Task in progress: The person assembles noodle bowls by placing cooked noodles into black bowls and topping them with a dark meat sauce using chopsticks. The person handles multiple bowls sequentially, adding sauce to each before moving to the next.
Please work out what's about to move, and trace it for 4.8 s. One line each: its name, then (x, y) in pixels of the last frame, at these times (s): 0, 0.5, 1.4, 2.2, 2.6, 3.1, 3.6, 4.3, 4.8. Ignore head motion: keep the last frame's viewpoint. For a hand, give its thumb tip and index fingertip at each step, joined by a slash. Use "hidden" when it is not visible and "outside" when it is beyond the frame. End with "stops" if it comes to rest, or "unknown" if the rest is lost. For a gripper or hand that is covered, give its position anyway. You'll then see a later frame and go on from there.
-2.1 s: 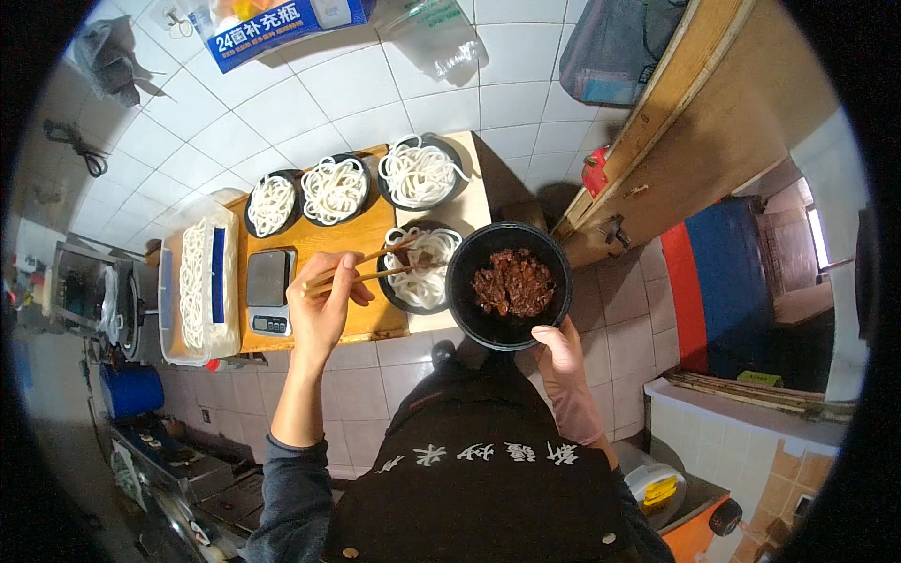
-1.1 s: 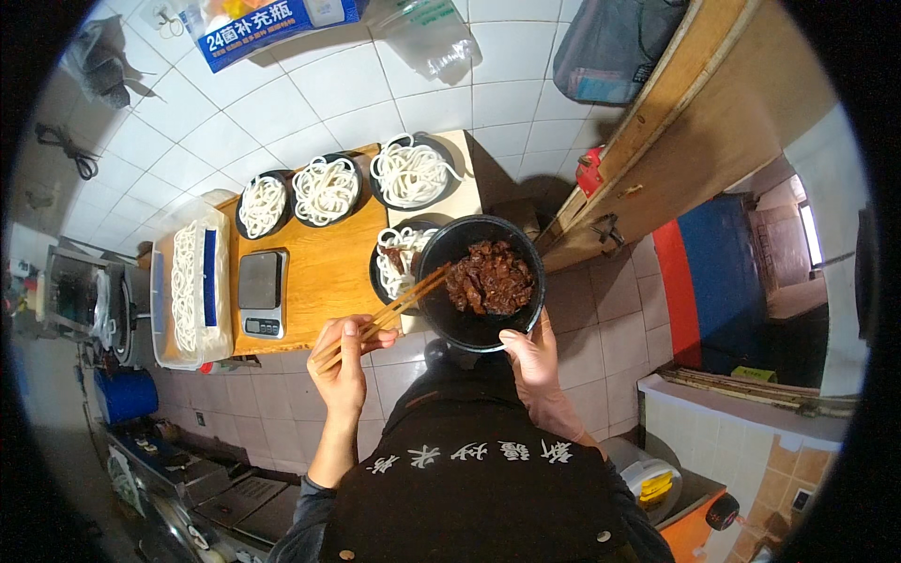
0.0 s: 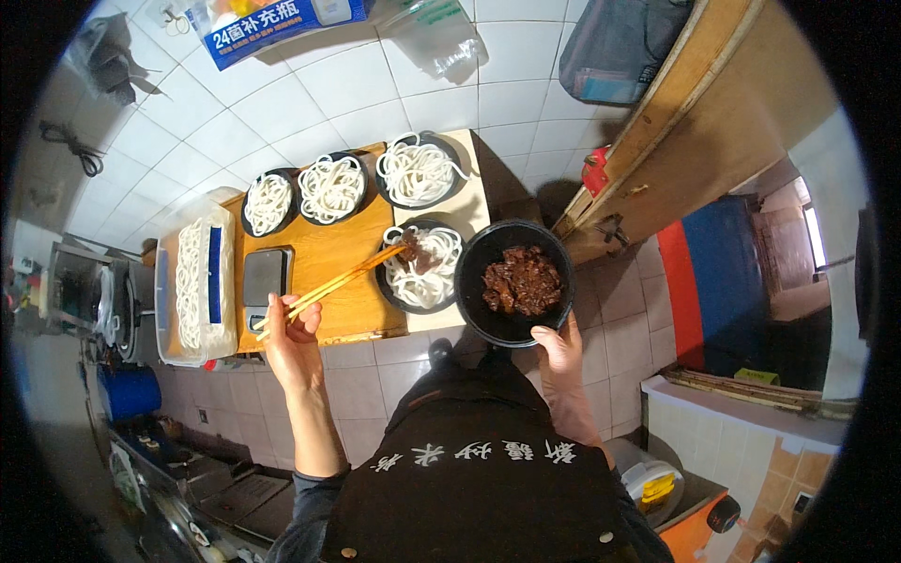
black bowl of dark meat sauce: (514, 283) (532, 286) (487, 283) (487, 287) (518, 284) (516, 283) (497, 285) (483, 277) (474, 284)
pair of wooden chopsticks: (331, 287) (353, 278) (410, 340) (369, 305) (352, 298) (348, 298) (388, 330) (387, 338) (394, 307)
left hand: (271, 301)/(291, 299) (320, 277)/(338, 279) (389, 344)/(399, 340) (307, 313)/(327, 311) (323, 301)/(336, 300) (319, 301)/(334, 300) (331, 339)/(352, 331) (353, 336)/(371, 337) (327, 312)/(353, 310)
right hand: (532, 332)/(557, 292) (550, 333)/(568, 302) (510, 335)/(539, 285) (515, 330)/(532, 289) (542, 328)/(556, 297) (543, 326)/(551, 296) (522, 336)/(540, 288) (512, 328)/(529, 275) (506, 333)/(522, 279)

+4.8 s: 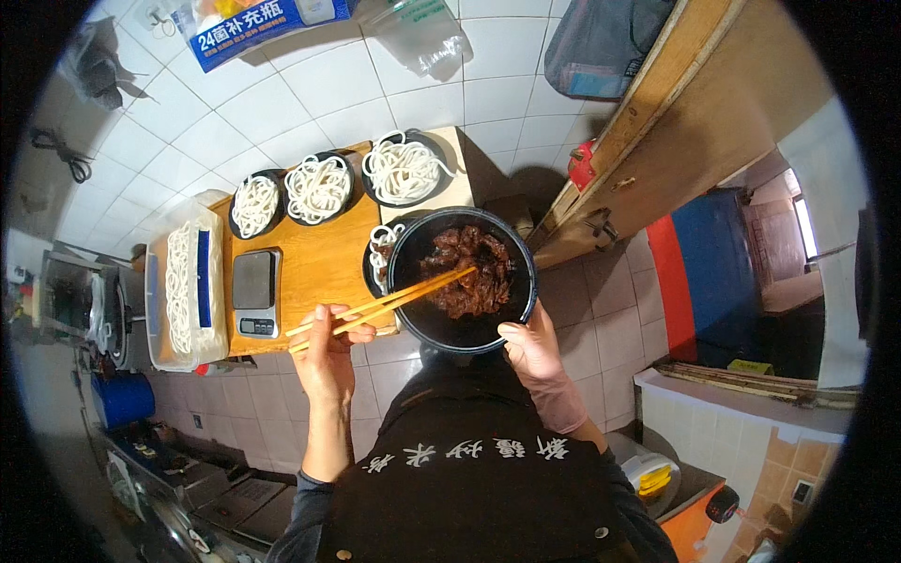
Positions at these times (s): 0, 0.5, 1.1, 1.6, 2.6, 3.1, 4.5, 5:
black bowl of dark meat sauce: (462, 280) (460, 279) (456, 283) (465, 270) (479, 256) (473, 260) (473, 275) (532, 279)
pair of wooden chopsticks: (381, 305) (372, 313) (372, 310) (364, 320) (402, 331) (379, 287) (339, 283) (300, 285)
left hand: (315, 312)/(341, 309) (304, 316)/(326, 312) (329, 316)/(349, 310) (296, 321)/(321, 320) (353, 332)/(377, 334) (299, 297)/(324, 295) (266, 297)/(285, 295) (249, 315)/(263, 310)
right hand: (495, 329)/(511, 274) (496, 326)/(510, 272) (491, 332)/(512, 274) (498, 318)/(514, 268) (509, 304)/(526, 262) (504, 307)/(517, 263) (510, 320)/(526, 271) (560, 319)/(565, 287)

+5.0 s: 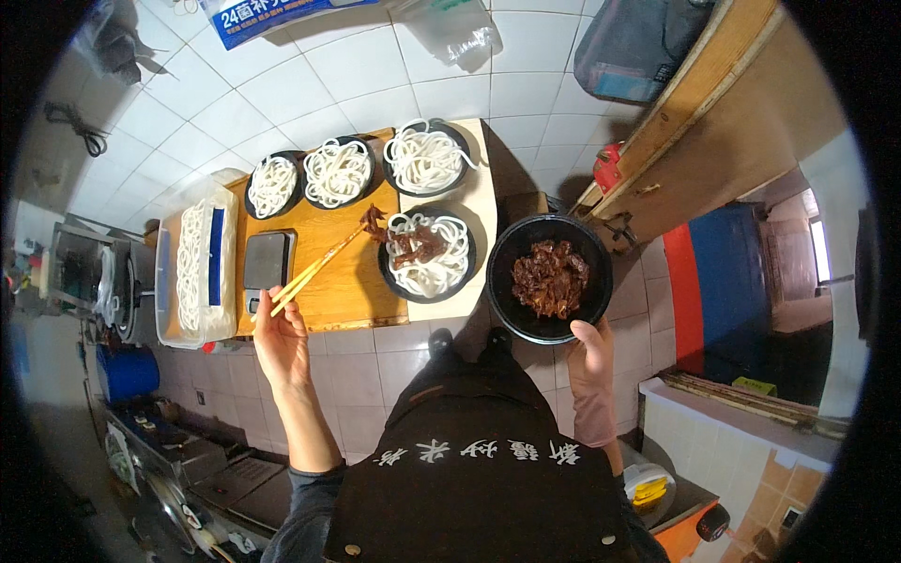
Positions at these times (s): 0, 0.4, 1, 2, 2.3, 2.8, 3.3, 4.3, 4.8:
black bowl of dark meat sauce: (549, 279) (536, 279) (542, 281) (533, 278) (525, 277) (522, 284) (521, 280) (487, 279) (510, 265)
pair of wooden chopsticks: (314, 269) (338, 293) (351, 281) (343, 302) (339, 323) (364, 301) (343, 297) (319, 235) (381, 161)
left hand: (260, 296)/(274, 292) (285, 299)/(303, 296) (325, 276)/(340, 275) (324, 313)/(335, 309) (309, 347)/(327, 336) (326, 312)/(346, 306) (292, 314)/(312, 308) (261, 251)/(283, 245) (356, 159)/(370, 158)
right hand: (575, 322)/(582, 290) (565, 323)/(572, 294) (569, 324)/(576, 293) (562, 321)/(569, 288) (553, 321)/(559, 289) (550, 326)/(557, 292) (545, 326)/(560, 287) (514, 324)/(525, 288) (533, 311)/(544, 278)

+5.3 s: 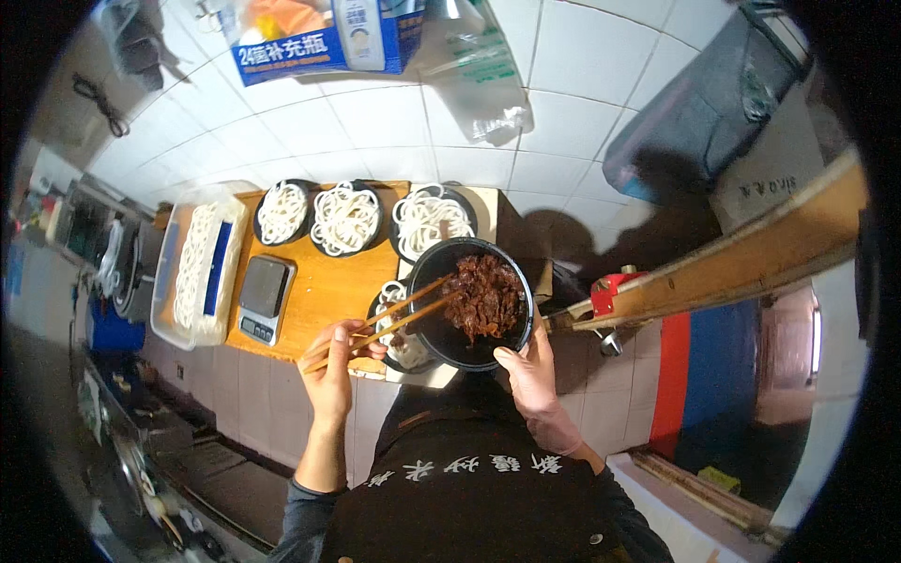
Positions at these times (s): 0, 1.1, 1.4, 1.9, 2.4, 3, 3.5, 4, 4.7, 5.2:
black bowl of dark meat sauce: (470, 304) (470, 291) (505, 305) (503, 302) (460, 296) (450, 298) (462, 289) (490, 296) (507, 299) (488, 287)
pair of wooden chopsticks: (377, 325) (338, 266) (354, 252) (353, 234) (397, 320) (382, 321) (383, 296) (350, 248) (379, 216) (383, 308)
left hand: (338, 328)/(359, 325) (278, 279)/(298, 276) (319, 252)/(337, 253) (321, 238)/(337, 234) (366, 322)/(383, 321) (344, 311)/(364, 316) (321, 289)/(343, 292) (293, 253)/(316, 252) (360, 210)/(372, 212) (336, 296)/(356, 300)
right hand: (493, 351)/(525, 299) (491, 338)/(515, 300) (521, 352)/(541, 322) (521, 351)/(544, 323) (479, 349)/(519, 297) (466, 352)/(515, 298) (477, 344)/(523, 297) (501, 346)/(538, 311) (520, 348)/(552, 316) (502, 340)/(536, 298)

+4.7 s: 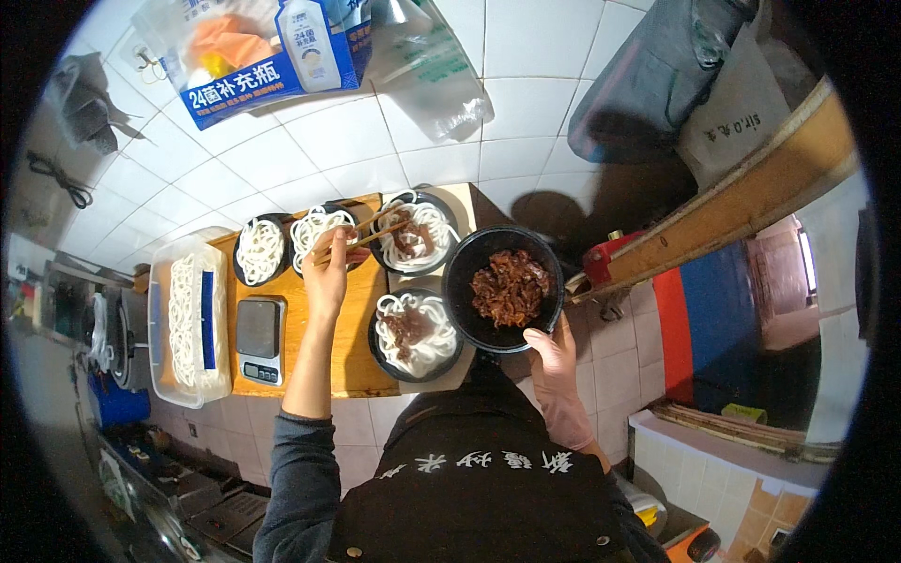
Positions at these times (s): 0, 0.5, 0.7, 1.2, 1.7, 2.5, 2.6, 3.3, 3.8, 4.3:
black bowl of dark meat sauce: (503, 289) (483, 281) (470, 278) (471, 279) (502, 285) (507, 283) (504, 282) (455, 298) (443, 303) (468, 275)
pair of wooden chopsticks: (360, 232) (386, 324) (395, 335) (361, 307) (342, 267) (335, 264) (341, 283) (408, 326) (393, 317) (379, 326)
left hand: (340, 231)/(352, 230) (336, 322)/(357, 322) (359, 338)/(379, 334) (304, 314)/(323, 310) (293, 280)/(312, 274) (286, 281)/(305, 275) (286, 297)/(305, 290) (369, 330)/(390, 326) (376, 316)/(395, 317) (356, 334)/(370, 325)
right hand: (526, 334)/(550, 296) (507, 330)/(531, 282) (496, 330)/(524, 279) (495, 329)/(522, 281) (522, 332)/(548, 295) (530, 328)/(544, 297) (527, 329)/(538, 298) (491, 337)/(499, 288) (477, 340)/(500, 273) (488, 329)/(534, 259)

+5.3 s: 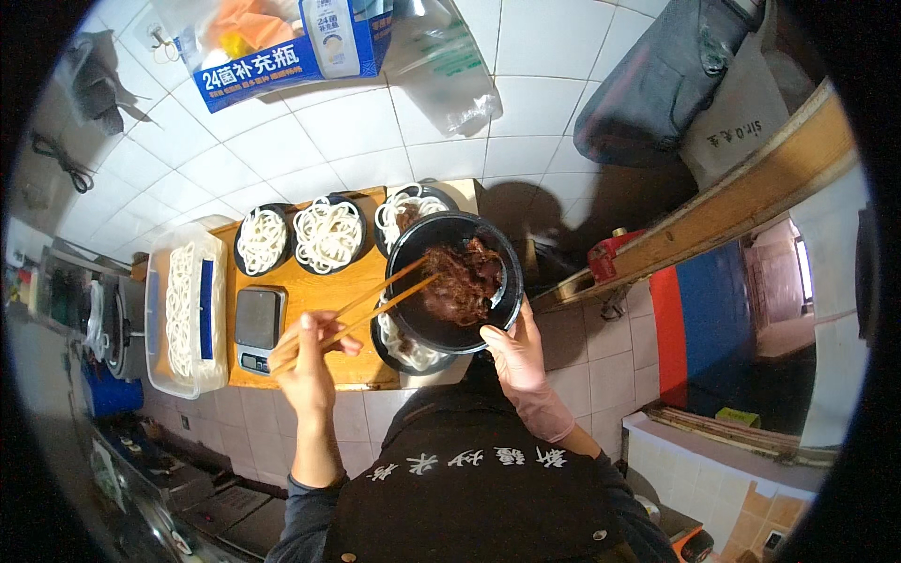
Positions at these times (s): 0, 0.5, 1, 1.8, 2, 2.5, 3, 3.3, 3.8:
black bowl of dark meat sauce: (453, 281) (451, 288) (465, 288) (458, 339) (446, 360) (385, 467) (364, 451) (356, 438) (367, 369)
pair of wooden chopsticks: (353, 311) (372, 318) (370, 310) (415, 358) (390, 383) (332, 481) (303, 498) (328, 479) (300, 432)
left hand: (305, 318)/(331, 318) (318, 309)/(346, 315) (304, 311)/(331, 314) (360, 375)/(385, 366) (321, 403)/(348, 397) (292, 494)/(312, 485) (272, 522)/(285, 509) (302, 500)/(317, 486) (262, 463)/(280, 449)
right hand: (478, 332)/(509, 278) (481, 339)/(505, 281) (498, 334)/(514, 279) (502, 378)/(520, 292) (491, 403)/(497, 326) (432, 488)/(421, 418) (414, 476)/(403, 406) (407, 464)/(395, 386) (422, 392)/(410, 319)

